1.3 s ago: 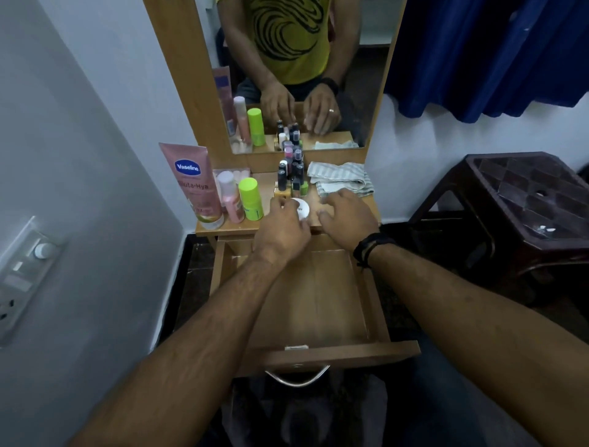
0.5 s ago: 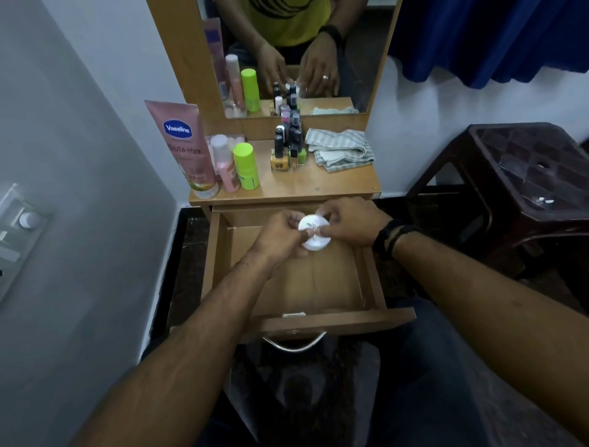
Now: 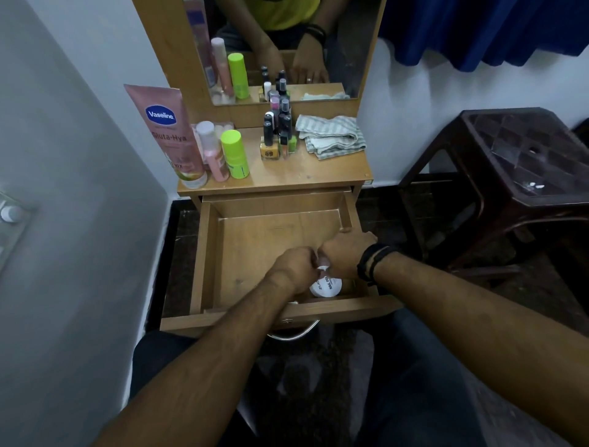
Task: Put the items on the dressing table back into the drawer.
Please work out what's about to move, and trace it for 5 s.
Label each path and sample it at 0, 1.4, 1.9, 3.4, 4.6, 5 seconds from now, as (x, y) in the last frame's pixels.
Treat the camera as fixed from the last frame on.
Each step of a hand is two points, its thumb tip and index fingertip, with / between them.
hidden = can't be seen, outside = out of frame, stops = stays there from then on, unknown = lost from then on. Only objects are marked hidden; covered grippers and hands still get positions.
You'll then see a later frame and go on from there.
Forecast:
round white nail polish remover tub: (326, 285) (341, 282) stops
orange nail polish with black cap: (269, 145) hidden hidden (331, 205) (332, 203) (325, 204)
left hand: (320, 271)/(316, 267) (274, 144)/(272, 129) (262, 132)/(265, 122) (329, 202)/(329, 197) (328, 200)/(329, 193) (304, 145)/(308, 137)
right hand: (319, 272)/(333, 271) (285, 137)/(280, 124) (287, 140)/(284, 138) (340, 208)/(343, 211) (337, 205)/(340, 202) (313, 151)/(312, 147)

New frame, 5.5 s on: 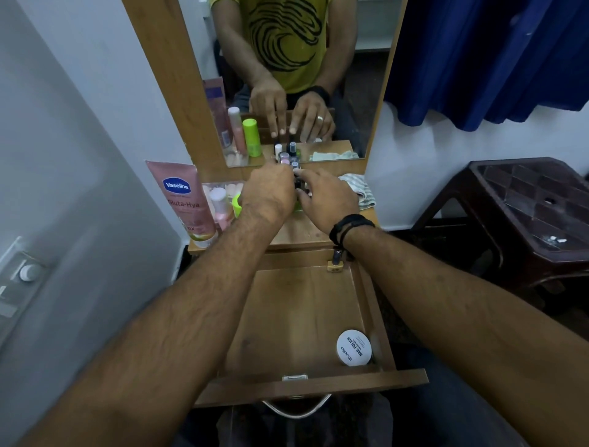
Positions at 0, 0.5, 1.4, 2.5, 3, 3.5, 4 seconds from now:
green nail polish with black cap: (299, 198) (296, 199) (345, 270) stops
left hand: (280, 186)/(282, 178) (275, 185)/(278, 180) (329, 270)/(327, 259) (330, 264)/(331, 254) (330, 240)/(329, 234) (286, 184)/(286, 174) (285, 186)/(285, 180)
right hand: (297, 189)/(295, 171) (298, 187)/(298, 180) (348, 261)/(344, 253) (350, 262)/(351, 257) (346, 245)/(347, 240) (297, 192)/(293, 175) (292, 188)/(289, 179)

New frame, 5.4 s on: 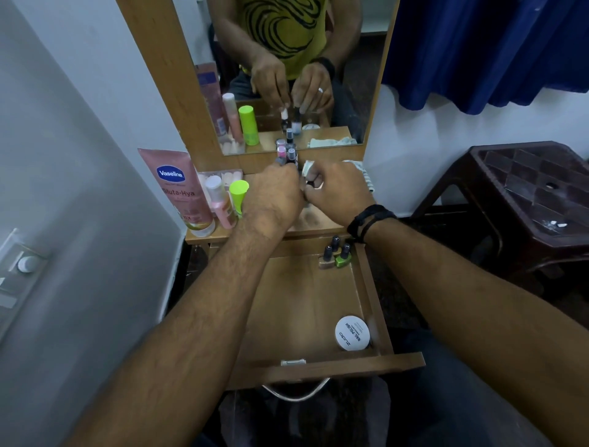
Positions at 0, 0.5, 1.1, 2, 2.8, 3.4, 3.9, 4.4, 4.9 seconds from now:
dark nail polish with black cap: (310, 184) (350, 263) stops
blue nail polish with black cap: (292, 157) (292, 157) (292, 157) (292, 157) (292, 157) (293, 167) (339, 255) (328, 267) (326, 266)
brown nail polish with dark cap: (282, 159) (282, 159) (282, 159) (282, 159) hidden hidden (316, 253) hidden hidden
left hand: (294, 186)/(291, 178) (331, 262)/(334, 256) (340, 261)/(340, 256) (337, 229)/(338, 224) (280, 163)/(280, 157) (285, 169)/(282, 155) (323, 234)/(316, 225) (319, 263)/(319, 258) (319, 262)/(317, 253)
right hand: (307, 186)/(310, 183) (351, 259)/(349, 252) (350, 261)/(350, 255) (345, 234)/(350, 232) (294, 154)/(290, 144) (298, 159)/(297, 155) (341, 238)/(337, 233) (331, 256)/(326, 254) (331, 260)/(326, 255)

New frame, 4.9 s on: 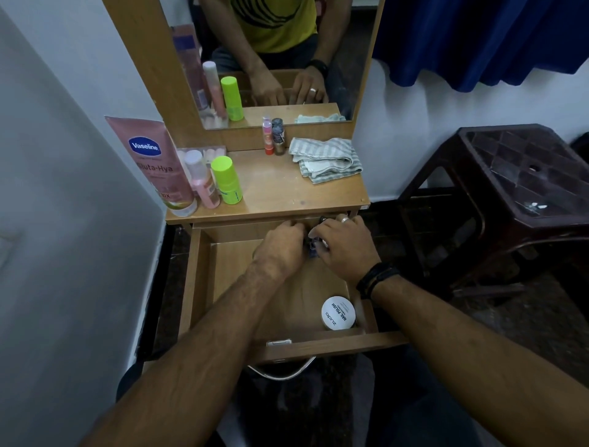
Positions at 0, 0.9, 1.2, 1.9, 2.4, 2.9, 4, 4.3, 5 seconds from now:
pink nail polish bottle: (268, 141) (268, 141) (268, 141) hidden hidden (321, 251) (326, 254) stops
bronze nail polish with dark cap: (279, 143) (279, 143) (279, 143) (283, 132) (293, 142) (339, 245) (338, 258) stops
left hand: (306, 244)/(304, 234) (303, 199)/(302, 191) (293, 156)/(292, 152) (270, 136)/(269, 122) (278, 129)/(278, 116) (321, 243)/(318, 238) (325, 251)/(325, 242) (322, 241)/(315, 236) (299, 247)/(300, 238)
right hand: (318, 241)/(313, 236) (321, 201)/(320, 193) (307, 156)/(301, 154) (276, 140)/(278, 130) (289, 136)/(292, 132) (341, 246)/(339, 235) (341, 257)/(343, 254) (341, 249)/(343, 250) (313, 237)/(309, 228)

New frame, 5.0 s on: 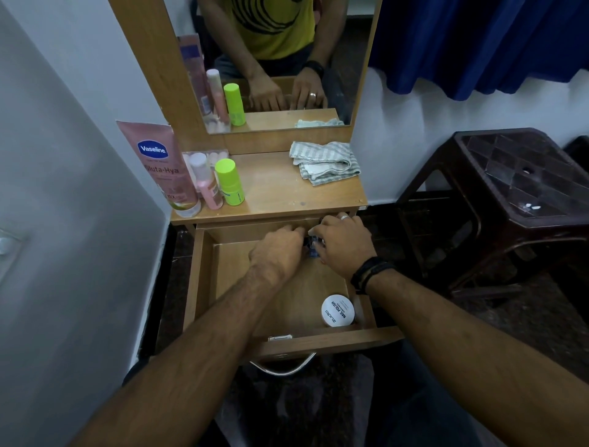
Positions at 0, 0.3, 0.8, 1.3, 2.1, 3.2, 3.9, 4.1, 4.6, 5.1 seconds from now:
small pink bottle with pale cap: (205, 181) (205, 181) (205, 181) (205, 181) (205, 181) hidden hidden hidden (267, 257) (298, 291)
left hand: (299, 246)/(300, 238) (301, 245)/(301, 240) (308, 251)/(304, 245) (309, 248)/(307, 241) (291, 239)/(290, 230) (213, 192)/(206, 155) (217, 193)/(210, 154) (214, 187)/(209, 155) (247, 245)/(249, 237) (286, 284)/(288, 278)
right hand: (313, 237)/(309, 228) (315, 237)/(312, 234) (317, 244)/(314, 242) (315, 246)/(313, 238) (330, 222)/(328, 217) (224, 189)/(226, 185) (224, 193)/(228, 187) (224, 197)/(227, 190) (273, 277)/(271, 257) (318, 288)/(316, 291)

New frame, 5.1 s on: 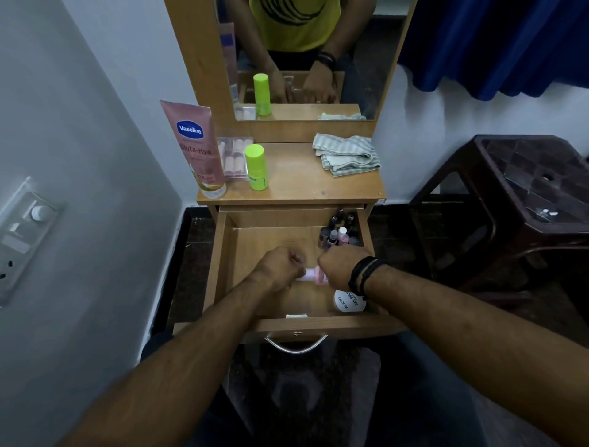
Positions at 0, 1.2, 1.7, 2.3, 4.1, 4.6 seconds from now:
lime green roll-on bottle: (257, 167) (257, 167) (260, 159) (292, 244) (312, 228) (307, 229)
left hand: (303, 269)/(305, 263) (265, 166)/(258, 148) (262, 163)/(255, 138) (296, 257)/(290, 238) (311, 250)/(312, 232) (299, 252)/(302, 232)
right hand: (334, 274)/(331, 277) (273, 192)/(273, 183) (268, 190)/(273, 164) (303, 245)/(297, 239) (315, 256)/(313, 246) (313, 253)/(309, 243)

